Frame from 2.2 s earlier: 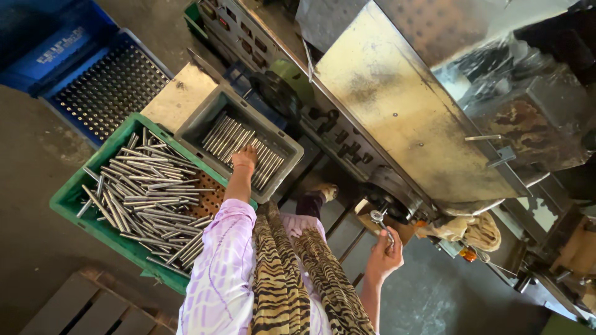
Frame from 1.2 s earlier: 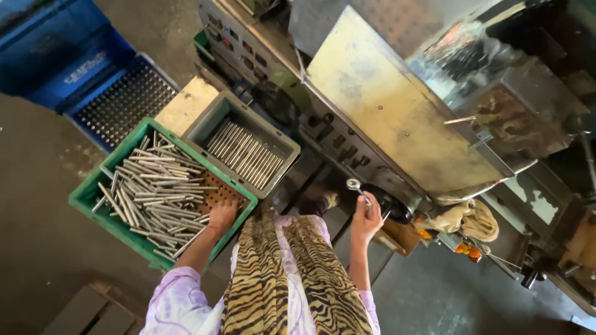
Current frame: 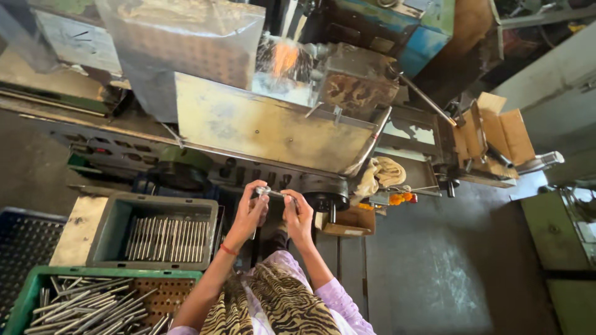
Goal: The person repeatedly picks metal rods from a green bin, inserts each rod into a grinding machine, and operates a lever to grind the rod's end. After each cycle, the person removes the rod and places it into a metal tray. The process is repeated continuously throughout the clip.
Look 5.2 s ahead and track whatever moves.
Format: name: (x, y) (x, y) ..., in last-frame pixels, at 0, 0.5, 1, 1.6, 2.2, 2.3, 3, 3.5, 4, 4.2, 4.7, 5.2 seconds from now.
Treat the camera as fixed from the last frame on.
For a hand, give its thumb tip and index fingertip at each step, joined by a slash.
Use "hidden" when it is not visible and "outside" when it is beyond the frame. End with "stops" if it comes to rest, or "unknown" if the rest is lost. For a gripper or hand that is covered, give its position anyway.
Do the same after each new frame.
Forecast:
ring-shaped metal drive clamp: (264, 191) (264, 202) (266, 193) (267, 190) (278, 180) (281, 177) (316, 123) (274, 57) (275, 56) (279, 54) (278, 45) (265, 48)
steel rod: (256, 216) (262, 205) (254, 224) (262, 200) (272, 187) (275, 182) (310, 130) (291, 68) (289, 61) (295, 58) (299, 45) (287, 46)
small metal tightening key: (282, 195) (278, 201) (285, 197) (289, 199) (300, 196) (304, 192) (342, 122) hidden hidden hidden hidden hidden
left hand: (266, 198)/(264, 184) (269, 210)/(265, 195) (272, 196)/(272, 194) (279, 197)/(273, 187) (285, 187)/(285, 177) (289, 181)/(286, 171) (331, 113)/(329, 107) (294, 37)/(286, 36) (291, 35)/(281, 34) (299, 34)/(289, 31) (302, 32)/(288, 28) (290, 35)/(274, 33)
right hand: (285, 198)/(281, 193) (287, 199)/(281, 211) (289, 201)/(290, 196) (287, 201)/(291, 197) (297, 208)/(307, 211) (302, 203)/(315, 203) (346, 125)/(349, 133) (444, 97)/(446, 108) (446, 104)/(445, 116) (449, 102)/(448, 113) stops

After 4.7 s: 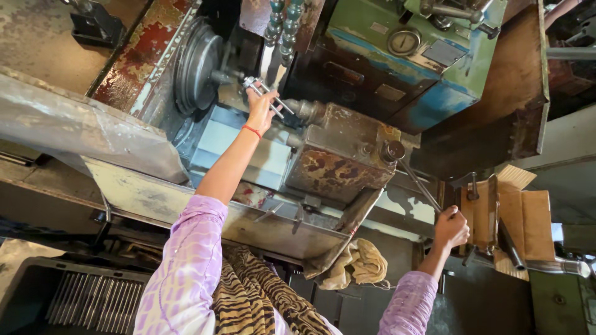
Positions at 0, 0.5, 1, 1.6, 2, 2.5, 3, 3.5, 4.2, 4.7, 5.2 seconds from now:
ring-shaped metal drive clamp: (258, 85) (242, 85) (236, 84) (234, 83) (233, 84) (237, 76) (237, 76) hidden hidden hidden hidden
ring-shaped metal drive clamp: (249, 83) (233, 89) (226, 89) (224, 90) (223, 91) (224, 104) (136, 243) (70, 306) outside (64, 294) (170, 312)
steel rod: (276, 99) (261, 96) (258, 92) (257, 93) (257, 95) (257, 93) (257, 93) hidden hidden hidden hidden
steel rod: (265, 100) (253, 102) (250, 98) (248, 100) (247, 100) (234, 130) (108, 261) (73, 305) outside (92, 310) (47, 324)
long steel tailstock lever: (421, 187) (422, 187) (420, 190) (422, 197) (422, 196) (426, 199) stops
left hand: (276, 88)/(261, 79) (262, 88)/(244, 82) (256, 85)/(237, 79) (254, 83)/(235, 76) (253, 84)/(234, 79) (245, 110)/(236, 123) (150, 241)/(133, 242) (90, 286)/(89, 307) (56, 327)/outside (96, 303)/(94, 307) outside
right hand: (456, 203)/(451, 212) (455, 202)/(451, 212) (447, 209)/(445, 218) (436, 227)/(448, 226) (429, 232)/(445, 225) (355, 291)/(349, 294) (289, 279)/(285, 280) (114, 292)/(113, 305) (89, 310)/(88, 313) (101, 296)/(108, 286) (199, 314)/(204, 308)

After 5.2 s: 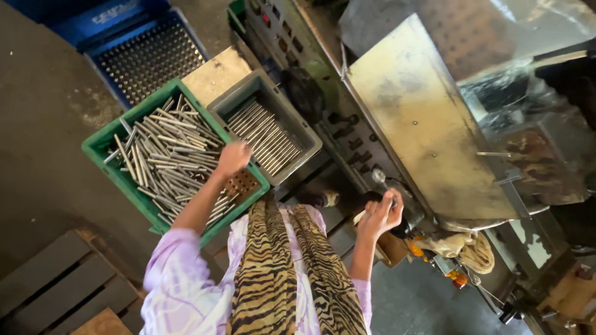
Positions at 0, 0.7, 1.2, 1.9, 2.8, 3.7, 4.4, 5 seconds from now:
ring-shaped metal drive clamp: (379, 177) (361, 193) (385, 243) (401, 269) (400, 301) (418, 287) (407, 251) (345, 185)
steel rod: hidden hidden hidden (368, 244) (405, 313) (408, 290) (380, 272) (315, 208)
small metal tightening key: hidden hidden hidden hidden (405, 300) (426, 312) (419, 275) (396, 229)
left hand: (256, 147)/(249, 148) (241, 201)/(241, 197) (239, 206)/(235, 205) (370, 251)/(365, 250) (409, 327)/(413, 313) (430, 307)/(427, 294) (424, 270)/(414, 263) (349, 185)/(347, 184)
right hand: (390, 193)/(390, 192) (372, 210)/(373, 205) (393, 258)/(393, 252) (411, 292)/(411, 282) (416, 304)/(399, 307) (433, 322)/(421, 304) (420, 283)/(418, 294) (388, 229)/(386, 237)

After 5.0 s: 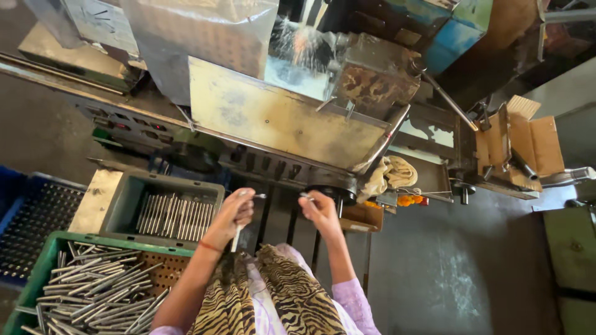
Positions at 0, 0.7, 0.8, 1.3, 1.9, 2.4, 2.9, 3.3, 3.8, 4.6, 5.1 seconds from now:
ring-shaped metal drive clamp: hidden hidden hidden (289, 14) (289, 14) (289, 14) (294, 22) (301, 11) (285, 22) (286, 20) (305, 19)
ring-shaped metal drive clamp: (248, 195) (268, 105) (290, 83) (298, 33) (296, 33) (297, 30) (304, 28) (308, 12) (289, 21) (288, 16) outside
steel rod: (238, 231) (261, 133) (281, 111) (312, 53) (308, 52) (306, 47) (312, 44) (321, 25) (306, 28) stops
left hand: (251, 193)/(250, 193) (276, 108)/(274, 108) (297, 86)/(295, 88) (311, 25)/(297, 28) (307, 24)/(303, 24) (306, 22)/(298, 19) (312, 20)/(304, 19) (319, 15)/(309, 12) (303, 19)/(290, 18) (306, 14)/(292, 16) (313, 32)/(308, 40)
right hand: (300, 201)/(305, 208) (398, 156)/(404, 158) (400, 156)/(398, 162) (408, 163)/(411, 171) (480, 114)/(478, 124) (470, 103)/(468, 122) (473, 104)/(471, 119) (474, 103)/(470, 117) (473, 104)/(469, 118) (475, 109)/(472, 120) (385, 201)/(376, 204)

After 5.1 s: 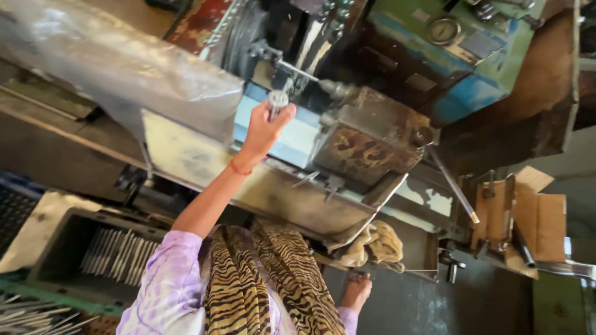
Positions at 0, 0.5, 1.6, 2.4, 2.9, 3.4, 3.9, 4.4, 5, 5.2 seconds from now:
ring-shaped metal drive clamp: (277, 99) (174, 212) (34, 297) (209, 265) (175, 283) (102, 310) (112, 323) (103, 324) outside outside
steel rod: (275, 110) (177, 212) (46, 288) (103, 280) hidden hidden hidden hidden hidden hidden
steel rod: hidden hidden hidden hidden hidden (103, 309) (108, 326) outside outside outside
small metal tightening key: hidden hidden hidden hidden hidden hidden (156, 292) (150, 311) outside outside
left hand: (291, 108)/(284, 115) (190, 213)/(177, 207) (56, 263)/(60, 284) (106, 277)/(110, 276) outside (104, 314)/(99, 296) (129, 323)/(115, 311) (133, 308)/(134, 304) outside outside
right hand: (361, 276)/(351, 277) (283, 243)/(278, 242) (75, 280)/(80, 267) (239, 267)/(246, 261) (205, 282)/(210, 273) (142, 300)/(144, 289) (166, 294)/(158, 295) (148, 322)/(161, 304) outside/(163, 332) outside

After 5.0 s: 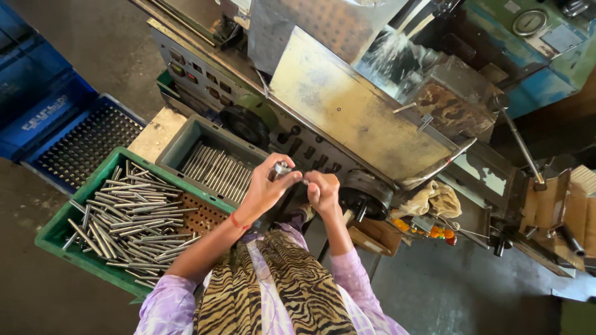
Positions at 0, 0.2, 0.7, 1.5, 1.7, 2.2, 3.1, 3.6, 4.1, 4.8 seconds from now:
ring-shaped metal drive clamp: (281, 169) (283, 167) (295, 171) (223, 177) (196, 176) (277, 116) (390, 40) stops
steel rod: (274, 176) (277, 174) (279, 204) (232, 199) (209, 197) (277, 147) (395, 65) stops
small metal tightening key: (305, 181) (306, 191) (321, 188) (310, 216) (313, 215) (400, 160) hidden hidden hidden hidden
left hand: (297, 174)/(291, 167) (295, 173)/(293, 171) (309, 175)/(302, 176) (224, 168)/(220, 183) (193, 167)/(196, 182) (276, 112)/(274, 124) (408, 29)/(394, 31) (402, 30)/(397, 31) (400, 37)/(395, 34) (397, 37)/(391, 31)
right hand: (308, 182)/(306, 179) (297, 195)/(305, 203) (318, 195)/(332, 204) (300, 209)/(310, 219) (305, 208)/(314, 218) (395, 152)/(394, 160) (546, 153)/(538, 167) (548, 157)/(536, 172) stops

